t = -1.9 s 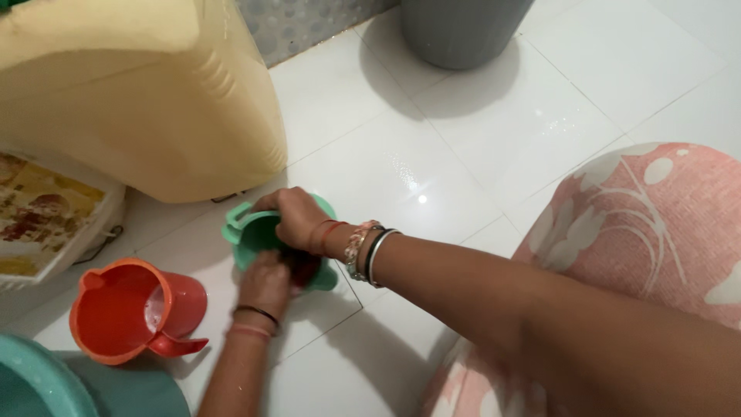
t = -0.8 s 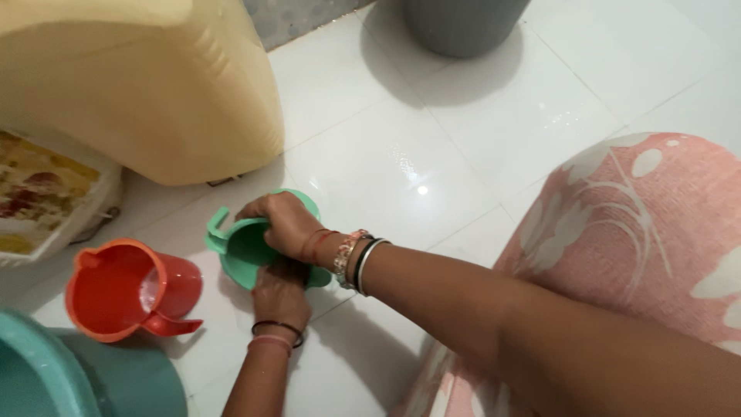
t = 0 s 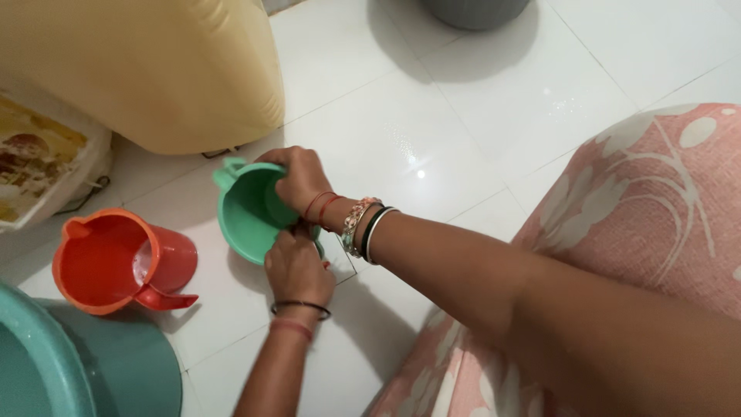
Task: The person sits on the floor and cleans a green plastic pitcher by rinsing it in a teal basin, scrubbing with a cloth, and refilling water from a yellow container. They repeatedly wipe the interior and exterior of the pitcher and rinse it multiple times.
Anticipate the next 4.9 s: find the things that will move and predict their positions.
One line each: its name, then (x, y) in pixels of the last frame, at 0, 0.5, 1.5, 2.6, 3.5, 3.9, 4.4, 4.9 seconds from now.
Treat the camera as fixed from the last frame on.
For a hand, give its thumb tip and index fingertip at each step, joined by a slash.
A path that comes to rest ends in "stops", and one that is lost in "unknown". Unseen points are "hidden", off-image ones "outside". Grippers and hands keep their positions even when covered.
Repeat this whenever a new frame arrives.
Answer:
green plastic pitcher: (266, 213) (282, 181) (287, 183) (273, 187) (278, 200) (265, 199) (271, 201) (275, 200)
red and orange cloth: (308, 239) (317, 226) (319, 222) (249, 159) (240, 183) (223, 207) (237, 200) (244, 197)
left hand: (310, 253)/(309, 226) (313, 233)/(312, 220) (326, 223)/(313, 214) (259, 162)/(246, 168) (236, 190)/(223, 198) (221, 208)/(210, 214) (232, 202)/(223, 181) (237, 197)/(227, 196)
right hand: (284, 178)/(257, 164) (318, 154)/(305, 140) (322, 158)/(309, 144) (299, 165)/(285, 145) (296, 163)/(280, 148) (288, 170)/(270, 156) (290, 167)/(273, 152) (294, 162)/(279, 147)

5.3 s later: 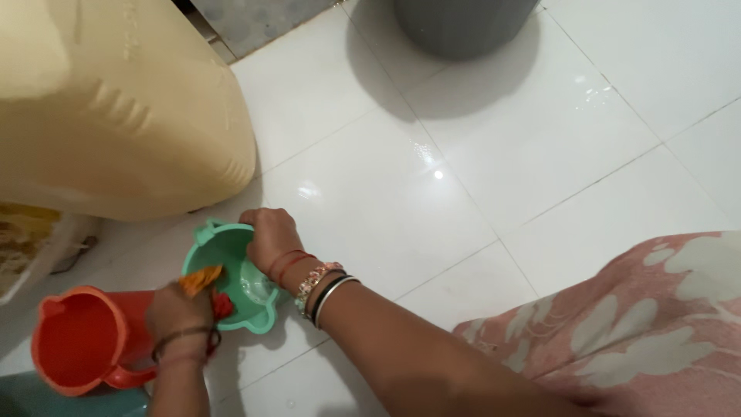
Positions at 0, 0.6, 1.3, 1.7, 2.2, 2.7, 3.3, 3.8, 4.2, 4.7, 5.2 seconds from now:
green plastic pitcher: (233, 276) (231, 279) (242, 291) (239, 260) (240, 249) (237, 252) (241, 252) (234, 262) (213, 298) (220, 305) (216, 310)
red and orange cloth: (208, 290) (231, 323) (208, 268) (204, 265) (223, 277) (212, 252) (265, 279) (275, 294) hidden hidden hidden
left hand: (198, 288)/(200, 293) (228, 313)/(232, 316) (194, 269)/(193, 256) (208, 269)/(188, 266) (220, 278)/(221, 286) (217, 257)/(201, 269) (270, 271)/(263, 238) (269, 300)/(283, 278) (255, 284)/(247, 273) (263, 292)/(261, 285) (269, 277)/(259, 270)
right hand: (254, 238)/(238, 228) (258, 238)/(240, 219) (244, 253)/(216, 235) (264, 227)/(241, 210) (273, 223)/(259, 204) (269, 217)/(252, 199) (269, 222)/(250, 203) (264, 227)/(238, 213) (234, 257)/(204, 246) (232, 267)/(201, 262) (227, 269)/(197, 266)

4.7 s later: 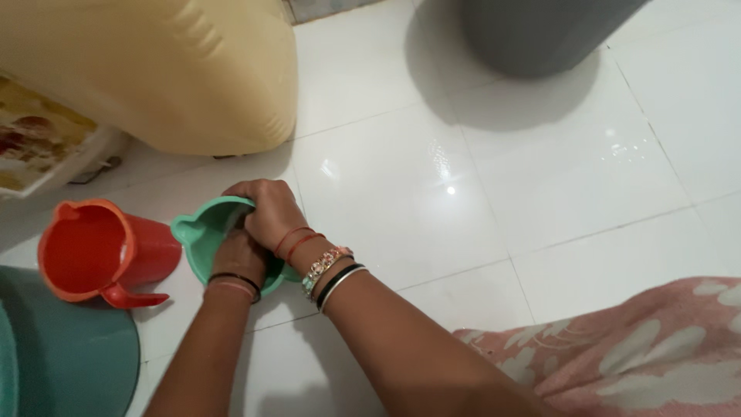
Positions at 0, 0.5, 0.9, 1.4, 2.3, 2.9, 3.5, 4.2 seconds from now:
green plastic pitcher: (229, 246) (224, 250) (213, 250) (220, 254) (239, 250) (216, 256) (205, 259) (253, 211)
red and orange cloth: hidden hidden hidden hidden (175, 232) (237, 266) (248, 277) hidden
left hand: (266, 249)/(265, 242) (277, 235)/(267, 226) (269, 214)/(270, 217) (270, 227)/(265, 220) (196, 274)/(207, 254) (219, 290)/(239, 268) (251, 304)/(253, 279) (274, 219)/(280, 222)
right hand: (251, 212)/(222, 198) (246, 212)/(217, 200) (238, 214)/(210, 201) (231, 220)/(200, 209) (232, 221)/(210, 206) (240, 220)/(213, 206) (234, 221)/(208, 207) (234, 196)/(234, 123)

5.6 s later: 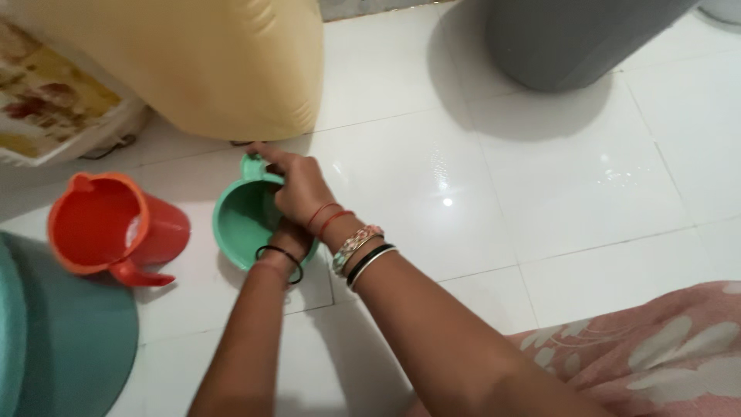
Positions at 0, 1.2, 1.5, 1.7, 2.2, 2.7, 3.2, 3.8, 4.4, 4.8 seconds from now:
green plastic pitcher: (264, 220) (248, 233) (270, 248) (280, 268) (262, 300) (251, 313) (239, 334) (246, 283) (257, 262) (259, 268)
red and orange cloth: hidden hidden (281, 243) (244, 251) (252, 215) (223, 244) (218, 277) (208, 272) (208, 255) (219, 277)
left hand: (314, 213)/(315, 198) (285, 231)/(276, 215) (257, 215)/(274, 210) (208, 225)/(228, 222) (246, 215)/(231, 198) (220, 242)/(218, 230) (215, 247)/(224, 251) (202, 236)/(213, 235) (203, 254)/(201, 244) (213, 225)/(210, 243)
right hand: (283, 189)/(246, 148) (242, 218)/(203, 181) (274, 211)/(280, 167) (287, 221)/(273, 180) (270, 260)/(251, 221) (241, 266)/(229, 194) (242, 307)/(206, 237) (237, 278)/(210, 253) (233, 277)/(222, 258) (244, 289)/(221, 275)

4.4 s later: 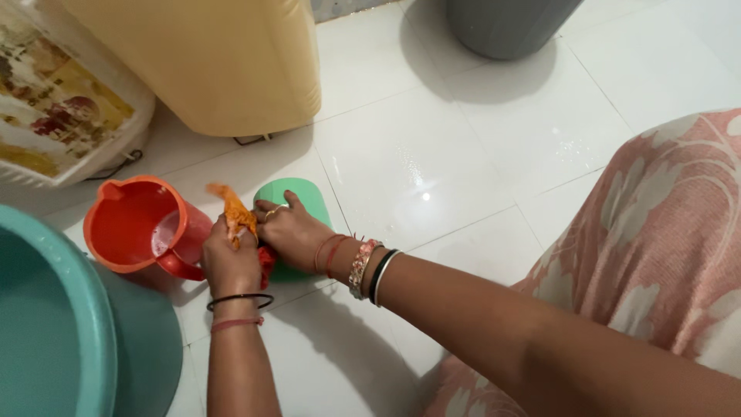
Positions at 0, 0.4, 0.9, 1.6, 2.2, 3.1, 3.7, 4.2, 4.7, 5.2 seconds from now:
green plastic pitcher: (292, 228) (294, 233) (299, 222) (309, 212) (307, 207) (307, 169) (283, 67) (277, 101) (245, 98) (239, 148)
red and orange cloth: (245, 228) (250, 258) (255, 249) (284, 171) (280, 190) (272, 154) outside (207, 10) (189, 69) (176, 113)
left hand: (242, 226)/(237, 220) (240, 206)/(235, 229) (240, 209)/(251, 205) (270, 166)/(259, 153) (251, 155)/(252, 161) (266, 152)/(261, 151) outside outside (298, 14)/outside (166, 23)/(186, 56)
right hand: (273, 244)/(259, 229) (285, 254)/(261, 245) (296, 238)/(264, 235) (307, 176)/(291, 163) (327, 174)/(315, 152) (324, 188)/(325, 190) outside outside/(243, 18) outside/(254, 27) outside/(240, 99)

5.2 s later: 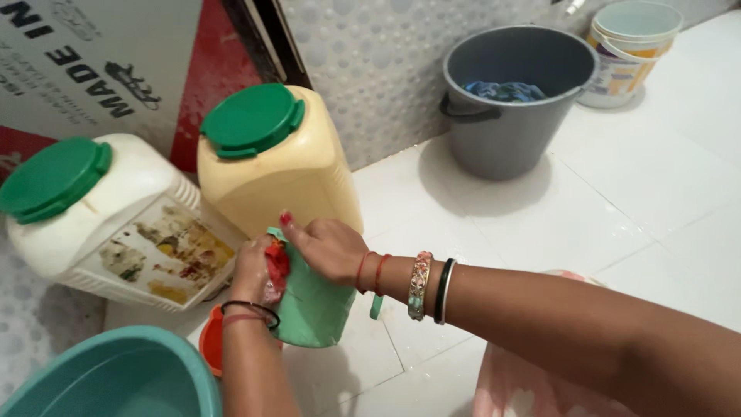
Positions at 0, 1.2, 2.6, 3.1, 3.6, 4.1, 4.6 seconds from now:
green plastic pitcher: (315, 287) (321, 285) (303, 280) (295, 285) (298, 273) (300, 292) (284, 286)
red and orange cloth: (276, 266) (270, 240) (263, 270) (251, 322) (271, 269) (269, 277) (286, 254)
left hand: (273, 221)/(280, 232) (300, 248)/(295, 259) (245, 259)/(259, 276) (247, 269)/(260, 271) (266, 265)/(261, 271) (259, 236)/(267, 247) (319, 249)/(292, 239)
right hand: (287, 219)/(312, 256) (275, 226)/(305, 261) (282, 237)/(302, 252) (264, 272)/(288, 280) (274, 241)/(278, 253) (263, 245)/(288, 272) (284, 201)/(280, 245)

